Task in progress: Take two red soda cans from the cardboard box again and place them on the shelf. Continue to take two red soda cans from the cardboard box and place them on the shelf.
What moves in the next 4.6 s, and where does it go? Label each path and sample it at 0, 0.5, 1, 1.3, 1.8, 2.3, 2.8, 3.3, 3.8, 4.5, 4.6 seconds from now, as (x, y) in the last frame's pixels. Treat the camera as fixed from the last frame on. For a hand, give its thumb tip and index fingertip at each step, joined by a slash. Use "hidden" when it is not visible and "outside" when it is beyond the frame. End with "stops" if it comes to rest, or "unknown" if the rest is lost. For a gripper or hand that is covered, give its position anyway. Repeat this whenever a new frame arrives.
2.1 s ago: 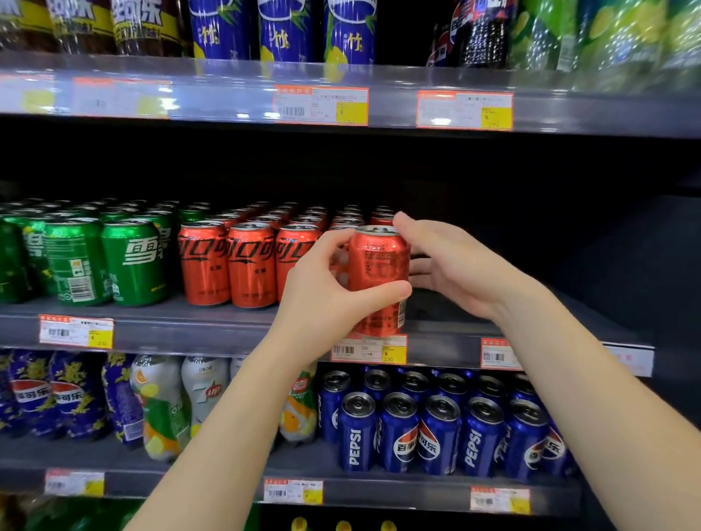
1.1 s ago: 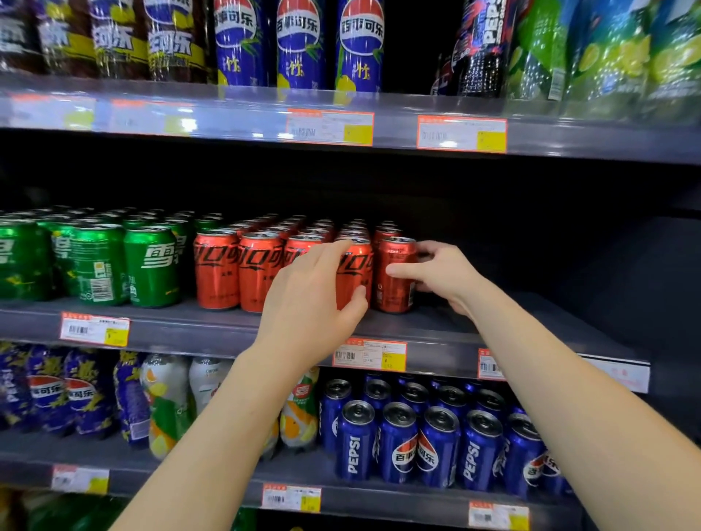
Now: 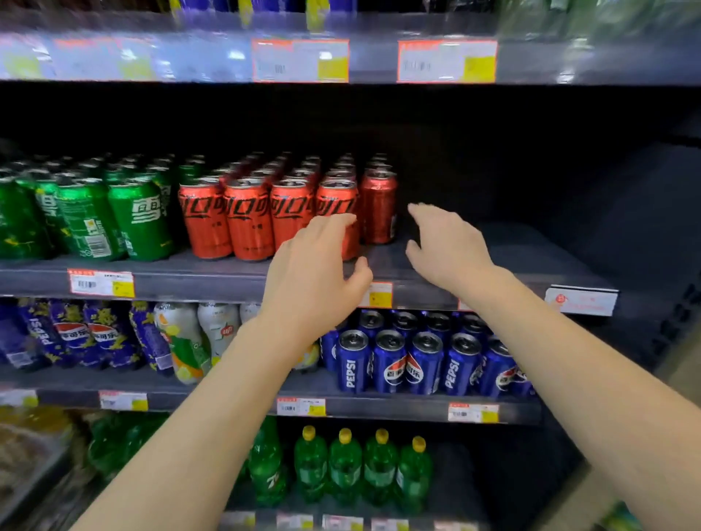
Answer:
left hand: (362, 256)/(352, 213) (235, 122)/(238, 123) unknown
right hand: (413, 241)/(410, 215) (352, 160)/(353, 139) unknown

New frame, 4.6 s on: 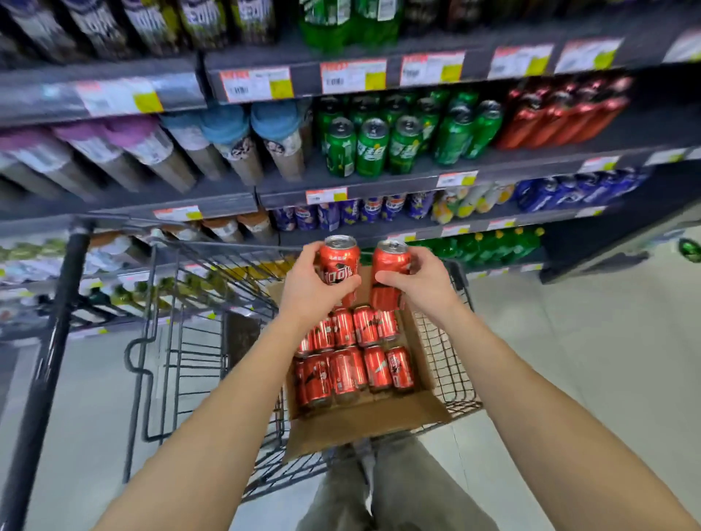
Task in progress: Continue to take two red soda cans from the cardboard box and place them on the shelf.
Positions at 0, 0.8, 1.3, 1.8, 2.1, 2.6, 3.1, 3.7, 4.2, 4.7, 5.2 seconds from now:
red soda can: (390, 274) outside outside outside outside (691, 111) (654, 97) (628, 69) (633, 49) stops
red soda can: (340, 269) outside outside outside (690, 136) (666, 144) (670, 144) (669, 133) (675, 132) (673, 133) (679, 126)
left hand: (359, 280)/(328, 244) outside outside outside outside/(686, 109) (677, 143)/(670, 114) (680, 139)/(680, 114) (673, 135)/(670, 111) (676, 143)/(680, 112) (674, 143)/(681, 112) (686, 127)/(692, 103)
right hand: (377, 278)/(396, 255) outside outside outside outside (672, 107)/(685, 85) (640, 92)/(655, 68) (607, 79)/(615, 56) (593, 54)/(603, 35) (593, 56)/(598, 44) (685, 121)/(667, 104)

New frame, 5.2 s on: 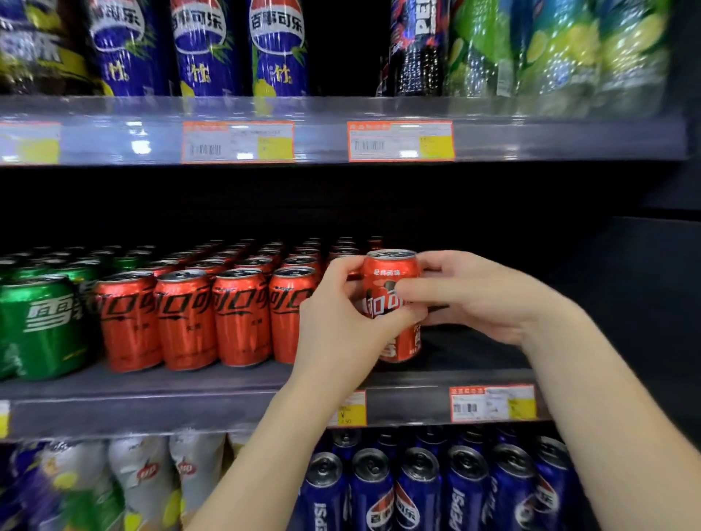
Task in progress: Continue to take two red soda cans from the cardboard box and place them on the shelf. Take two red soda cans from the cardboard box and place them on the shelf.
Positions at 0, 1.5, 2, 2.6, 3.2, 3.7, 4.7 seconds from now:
red soda can: (392, 305) (378, 272) (378, 272) (378, 272) hidden hidden hidden
left hand: (424, 313)/(387, 262) (345, 314)/(330, 273) (374, 318)/(354, 273) (392, 328)/(377, 296) unknown
right hand: (391, 293)/(382, 280) (367, 267)/(391, 256) (407, 283)/(405, 251) (430, 316)/(423, 284) outside unknown

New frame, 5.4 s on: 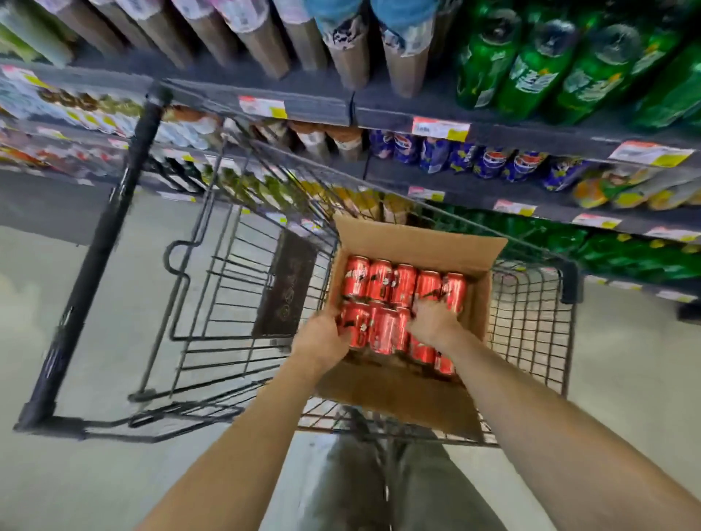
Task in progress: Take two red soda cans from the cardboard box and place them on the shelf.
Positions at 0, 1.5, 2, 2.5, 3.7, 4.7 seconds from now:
red soda can: (383, 331) (437, 331) outside hidden outside outside
red soda can: (356, 326) (381, 308) (658, 398) hidden outside outside
left hand: (354, 328)/(342, 320) (394, 326)/(382, 279) (680, 416)/(671, 298) unknown
right hand: (405, 319)/(415, 316) (410, 334)/(447, 307) outside unknown

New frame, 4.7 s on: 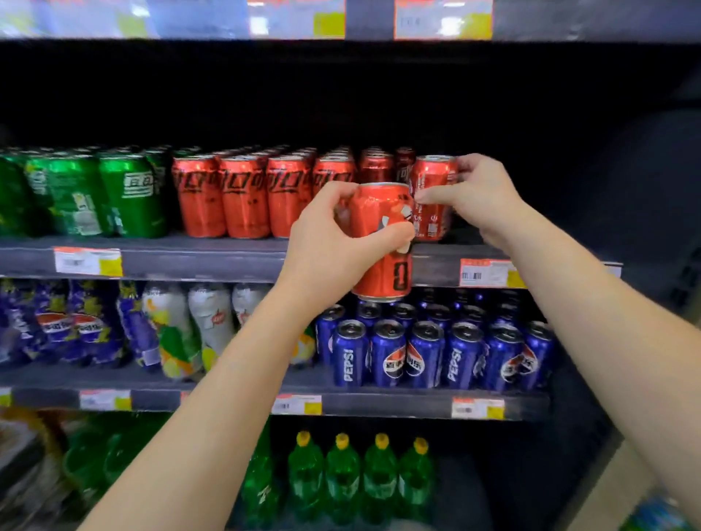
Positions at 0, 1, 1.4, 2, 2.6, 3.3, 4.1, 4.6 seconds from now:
red soda can: (434, 198) (412, 181) (417, 146) (417, 146) (417, 146) (417, 146) hidden hidden
red soda can: (382, 241) (376, 221) (404, 205) (419, 196) (417, 189) stops
left hand: (409, 231)/(376, 196) (400, 214)/(371, 175) (432, 200)/(399, 155) (383, 200)/(367, 161) (375, 217)/(363, 180) (398, 226)/(389, 188) outside unknown
right hand: (414, 200)/(436, 171) (396, 185)/(421, 169) (391, 180)/(391, 175) (400, 187)/(430, 161) (406, 195)/(427, 161) (436, 217)/(443, 193) outside unknown

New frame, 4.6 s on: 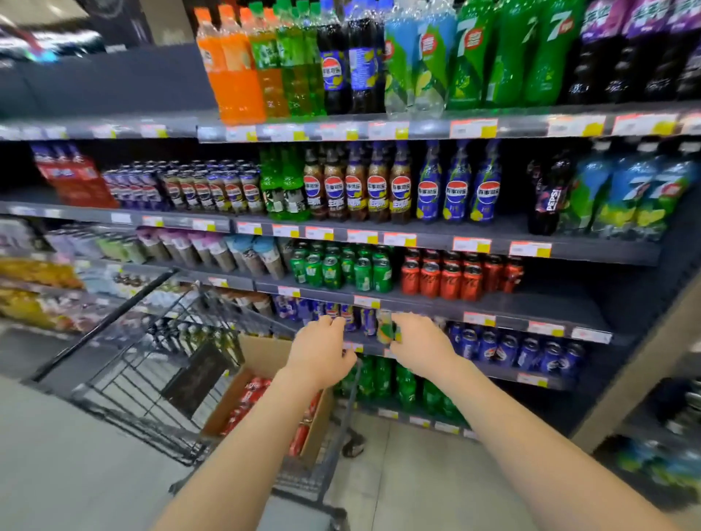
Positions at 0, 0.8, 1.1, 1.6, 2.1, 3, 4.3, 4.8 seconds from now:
red soda can: hidden (292, 439) (292, 439) (292, 439) (291, 437) (287, 423) (398, 326) (510, 329)
red soda can: hidden (277, 434) (277, 434) (277, 434) (279, 432) (274, 430) (355, 311) (444, 321)
left hand: (353, 346)/(344, 323) (179, 378)/(182, 359) (193, 375)/(191, 370) (232, 383)/(229, 386) (277, 424)/(276, 420) (273, 426)/(271, 417) (354, 325)/(350, 298) (455, 336)/(441, 306)
right hand: (396, 343)/(390, 326) (227, 372)/(241, 355) (234, 373)/(237, 376) (274, 386)/(279, 392) (281, 430)/(296, 436) (278, 420)/(297, 418) (381, 324)/(411, 308) (491, 329)/(522, 310)

